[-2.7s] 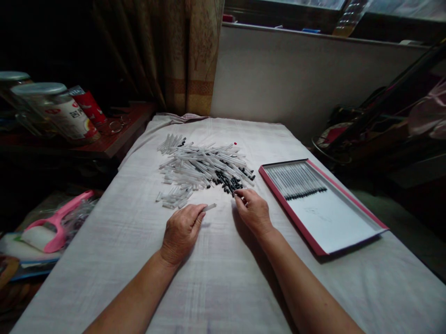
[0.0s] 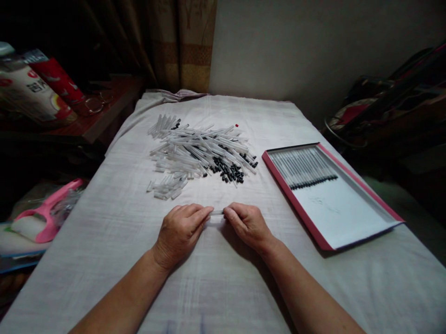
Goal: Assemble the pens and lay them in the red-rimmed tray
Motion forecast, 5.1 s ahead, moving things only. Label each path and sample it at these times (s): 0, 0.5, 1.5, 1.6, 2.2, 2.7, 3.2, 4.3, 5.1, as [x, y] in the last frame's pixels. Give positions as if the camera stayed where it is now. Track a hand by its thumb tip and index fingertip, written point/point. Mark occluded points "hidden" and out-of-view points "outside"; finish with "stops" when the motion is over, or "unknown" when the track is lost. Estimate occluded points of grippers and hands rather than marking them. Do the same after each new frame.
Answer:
translucent pen barrel: [212, 213] [211, 211] [211, 211] [212, 211] [211, 211] [211, 211] [201, 201] [158, 181] [200, 206]
clear pen cap: hidden hidden hidden hidden hidden hidden hidden [185, 185] [233, 202]
left hand: [208, 219]/[213, 209] [206, 217]/[211, 208] [207, 217]/[211, 209] [207, 217]/[211, 209] [206, 217]/[210, 209] [206, 217]/[210, 208] [188, 198]/[187, 195] [158, 183]/[166, 189] [199, 211]/[202, 206]
right hand: [225, 211]/[226, 222] [224, 213]/[222, 210] [224, 214]/[221, 211] [224, 214]/[222, 212] [224, 214]/[221, 212] [224, 213]/[220, 212] [225, 212]/[222, 213] [184, 190]/[185, 183] [237, 200]/[232, 199]

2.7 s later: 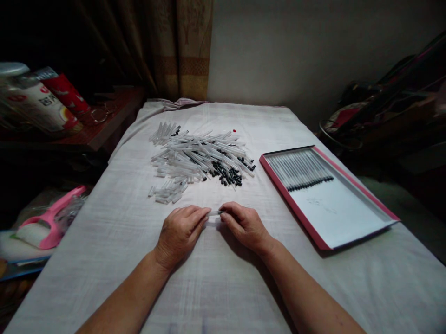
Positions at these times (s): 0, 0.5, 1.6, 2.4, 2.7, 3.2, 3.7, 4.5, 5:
translucent pen barrel: [211, 213] [201, 204] [159, 186] [200, 209] [201, 210] [202, 211] [203, 210] [205, 214] [210, 217]
clear pen cap: hidden hidden [185, 189] [232, 205] [234, 201] [238, 203] [239, 204] [241, 211] [231, 214]
left hand: [206, 219]/[210, 211] [188, 200]/[188, 198] [159, 187]/[167, 193] [199, 214]/[202, 209] [202, 215]/[204, 210] [202, 216]/[205, 211] [203, 217]/[205, 212] [206, 219]/[208, 214] [208, 222]/[210, 216]
right hand: [223, 215]/[220, 214] [224, 214]/[222, 215] [185, 194]/[185, 187] [236, 203]/[231, 201] [236, 201]/[232, 200] [242, 201]/[237, 202] [245, 202]/[240, 205] [245, 207]/[240, 208] [232, 215]/[227, 211]

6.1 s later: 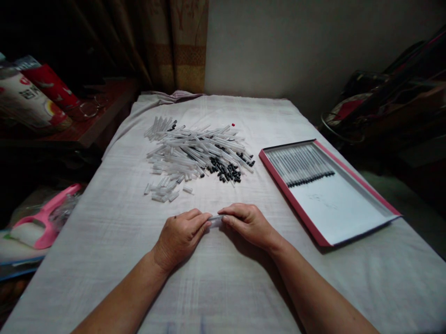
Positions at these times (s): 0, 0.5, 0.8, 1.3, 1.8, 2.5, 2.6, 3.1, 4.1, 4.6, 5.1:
translucent pen barrel: [210, 219] [211, 215] [230, 178] [252, 189] [339, 180] [347, 177] [350, 180] [332, 160] hidden hidden hidden
left hand: [210, 224]/[212, 219] [211, 223]/[213, 209] [211, 223]/[212, 202] stops
right hand: [224, 218]/[216, 218] [229, 214]/[224, 212] [251, 193]/[245, 187] [273, 188]/[270, 184] [338, 178]/[338, 172] [348, 188]/[350, 186] [354, 194]/[356, 192] [343, 176]/[340, 175] [343, 175]/[345, 175] [347, 172]/[347, 173] [341, 164]/[341, 166]

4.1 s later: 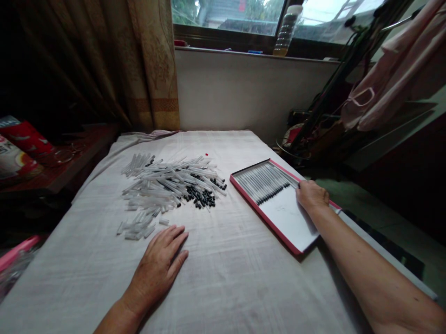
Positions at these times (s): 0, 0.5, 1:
right hand: [299, 188]/[301, 188] [301, 185]/[302, 186] [295, 180]/[297, 180]

